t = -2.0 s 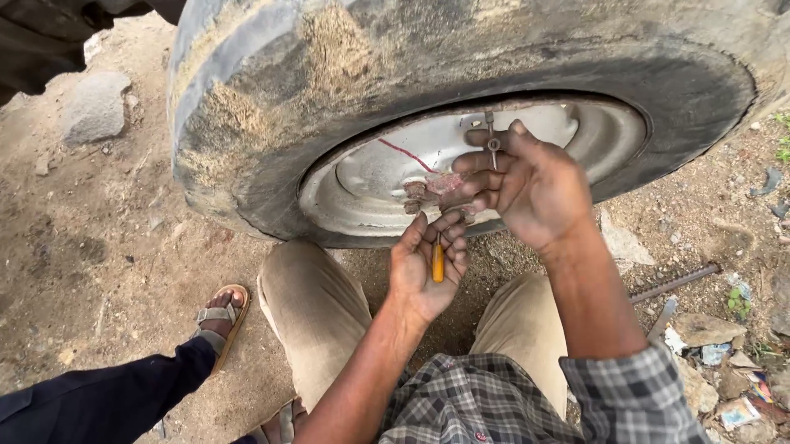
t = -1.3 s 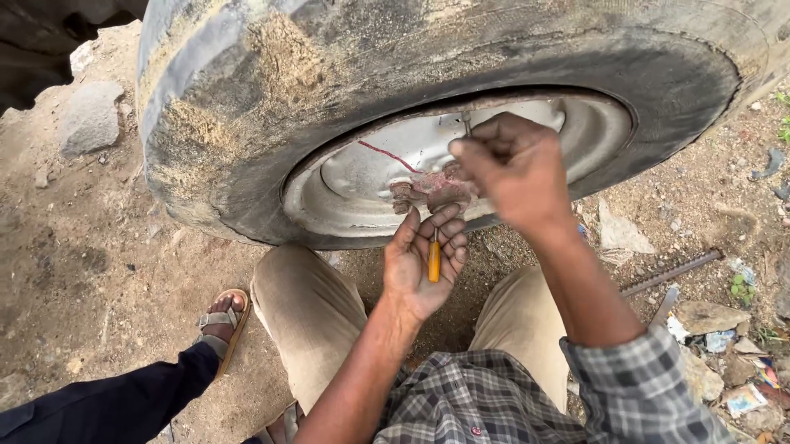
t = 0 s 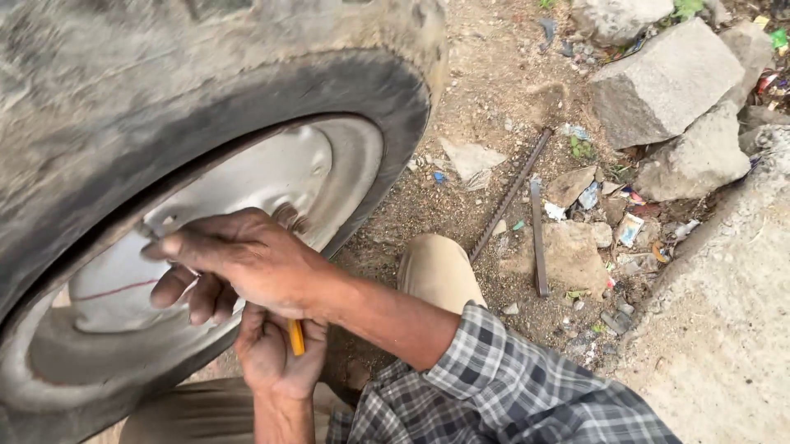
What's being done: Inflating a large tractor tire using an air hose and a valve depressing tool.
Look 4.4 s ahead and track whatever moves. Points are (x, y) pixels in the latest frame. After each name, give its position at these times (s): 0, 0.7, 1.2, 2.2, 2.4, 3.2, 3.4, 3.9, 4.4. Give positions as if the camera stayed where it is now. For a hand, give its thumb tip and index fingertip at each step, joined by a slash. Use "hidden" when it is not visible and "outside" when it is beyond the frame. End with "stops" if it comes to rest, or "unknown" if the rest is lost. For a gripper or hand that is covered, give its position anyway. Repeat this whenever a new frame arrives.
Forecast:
yellow-handled valve core screwdriver: (296, 334) (328, 336) (349, 337) (387, 304) (382, 312) (357, 318) (376, 279) (345, 317) (331, 315)
left hand: (254, 297)/(269, 269) (257, 302)/(267, 281) (322, 301)/(345, 291) (273, 300)/(337, 252) (273, 306)/(335, 254) (346, 336)/(338, 305) (330, 327)/(329, 306) (288, 310)/(292, 303) (288, 308)/(292, 304)
right hand: (179, 240)/(151, 236) (179, 267)/(194, 257) (494, 246)/(501, 240) (367, 312)/(358, 289) (365, 317)/(360, 308) (350, 338)/(337, 330) (356, 293)/(343, 274) (319, 323)/(323, 313) (308, 318)/(311, 307)

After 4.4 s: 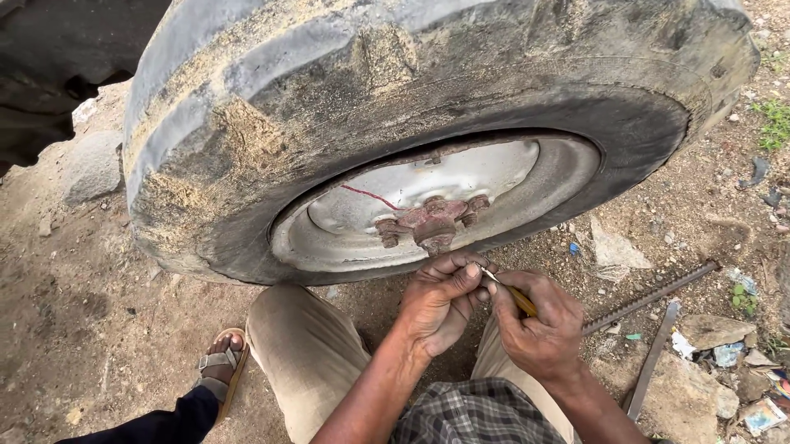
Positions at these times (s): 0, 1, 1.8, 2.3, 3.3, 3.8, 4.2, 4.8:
yellow-handled valve core screwdriver: (515, 296) (474, 220) (465, 211) (454, 211) (457, 206) (453, 205) (458, 200) (459, 199)
left hand: (474, 268)/(479, 266) (445, 186)/(454, 183) (436, 172)/(437, 167) (448, 199)/(467, 189) (454, 193)/(472, 190) (445, 201)/(462, 189) (452, 193)/(465, 189) (446, 192)/(470, 190)
right hand: (491, 286)/(502, 279) (457, 206)/(463, 202) (459, 238)/(487, 207) (453, 234)/(465, 230) (449, 233)/(457, 242) (453, 230)/(455, 239) (451, 224)/(462, 237) (460, 218)/(471, 229)

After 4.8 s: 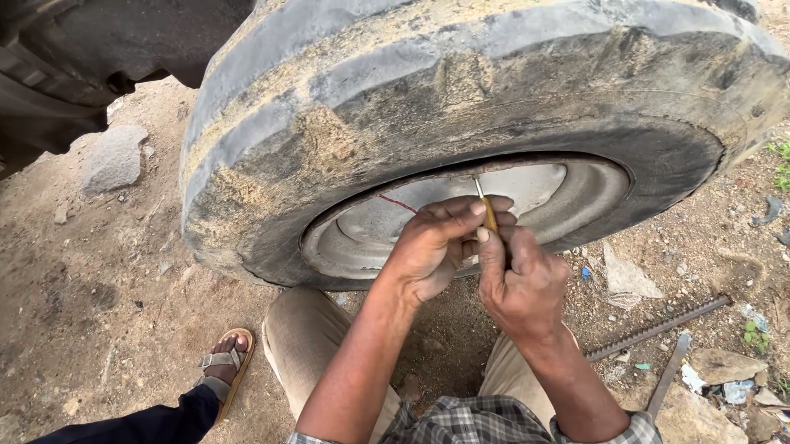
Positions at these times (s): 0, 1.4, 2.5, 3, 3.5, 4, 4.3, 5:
yellow-handled valve core screwdriver: (488, 213) (479, 205) hidden hidden hidden hidden hidden (635, 368)
yellow air hose with metal inflator wand: hidden hidden hidden hidden hidden outside (489, 266) hidden
left hand: (479, 205)/(500, 205) (470, 177)/(492, 173) (479, 161)/(492, 156) (496, 167)/(514, 172) (492, 163)/(511, 162) (496, 279)/(494, 272) outside (459, 284)/(443, 243)
right hand: (486, 232)/(496, 244) (495, 210)/(480, 228) (626, 360)/(619, 372) outside/(251, 402) outside outside (506, 210)/(498, 128) unknown

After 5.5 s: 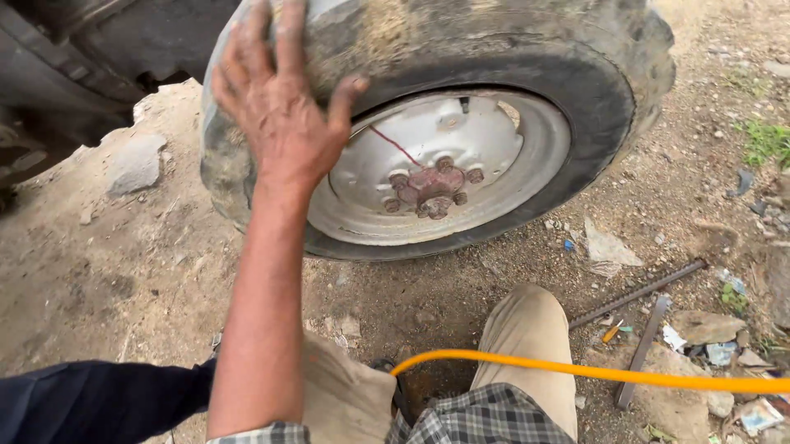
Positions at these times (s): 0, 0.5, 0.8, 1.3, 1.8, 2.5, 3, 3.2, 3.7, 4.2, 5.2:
yellow air hose with metal inflator wand: hidden (686, 431) (577, 301) (518, 278) (489, 262) (474, 254) (469, 245) (471, 244) (467, 237) stops
left hand: (366, 86)/(298, 4) (342, 145)/(259, 142) (425, 114)/(447, 108) (440, 111)/(458, 111) (444, 118)/(461, 115) (453, 123)/(468, 118) (451, 130)/(463, 125) (449, 127)/(466, 121) (445, 123)/(459, 117) (445, 121)/(454, 113) (438, 119)/(456, 118)

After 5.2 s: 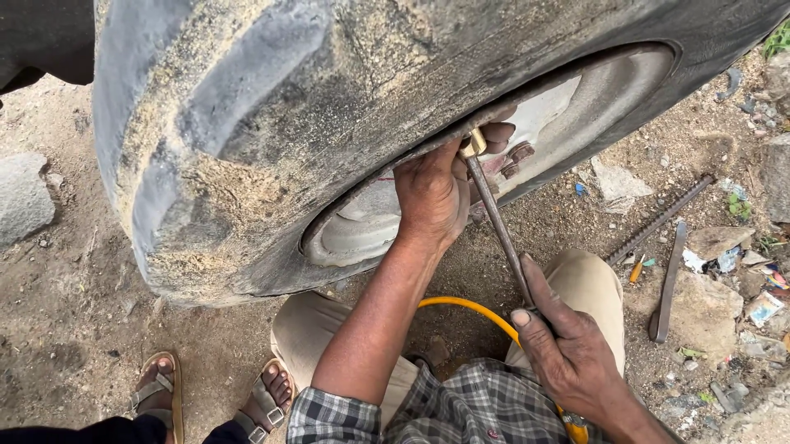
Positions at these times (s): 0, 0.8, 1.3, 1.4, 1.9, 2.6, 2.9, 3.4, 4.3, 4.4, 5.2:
yellow air hose with metal inflator wand: (522, 284) (528, 293) (524, 289) (524, 289) (523, 291) (525, 289) (532, 288) (538, 285) (532, 294) (532, 300) (540, 297)
left hand: (456, 128)/(480, 119) (466, 132)/(484, 116) (458, 133)/(474, 114) (458, 131)/(472, 114) (459, 132)/(478, 114) (468, 134)/(491, 118) (473, 125)/(502, 120) (482, 131)/(483, 136) (459, 126)/(478, 114) (459, 125)/(478, 121) (453, 121)/(481, 110)
right hand: (519, 320)/(524, 264) (520, 324)/(524, 263) (520, 327)/(518, 271) (520, 326)/(517, 270) (516, 324)/(517, 263) (522, 325)/(525, 269) (529, 326)/(532, 269) (535, 324)/(536, 266) (536, 342)/(527, 282) (532, 343)/(517, 274) (542, 336)/(528, 273)

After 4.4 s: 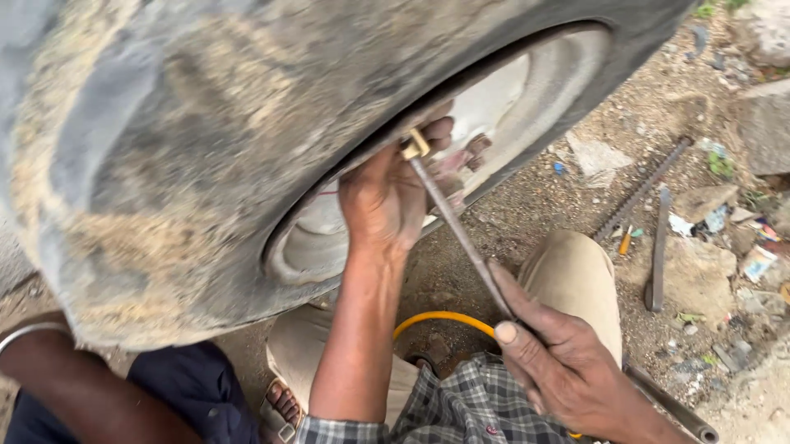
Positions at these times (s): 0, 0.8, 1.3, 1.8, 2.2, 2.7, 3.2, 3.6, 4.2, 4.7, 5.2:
yellow air hose with metal inflator wand: (496, 294) (503, 290) (501, 287) (499, 289) (493, 292) (493, 286) (495, 288) (493, 290) (493, 294) (494, 294) (507, 280)
left hand: (399, 132)/(419, 125) (391, 129)/(418, 115) (395, 127)/(417, 111) (393, 130)/(417, 113) (390, 126)/(408, 110) (390, 127)/(414, 106) (392, 126)/(416, 98) (389, 129)/(414, 116) (391, 130)/(414, 113) (396, 127)/(424, 113) (418, 130)/(439, 122)
right hand: (504, 337)/(486, 269) (513, 328)/(496, 266) (511, 328)/(495, 260) (511, 329)/(493, 267) (500, 338)/(480, 272) (499, 334)/(480, 272) (499, 330)/(480, 272) (500, 333)/(481, 272) (501, 331)/(482, 268) (505, 331)/(490, 267) (519, 323)/(509, 265)

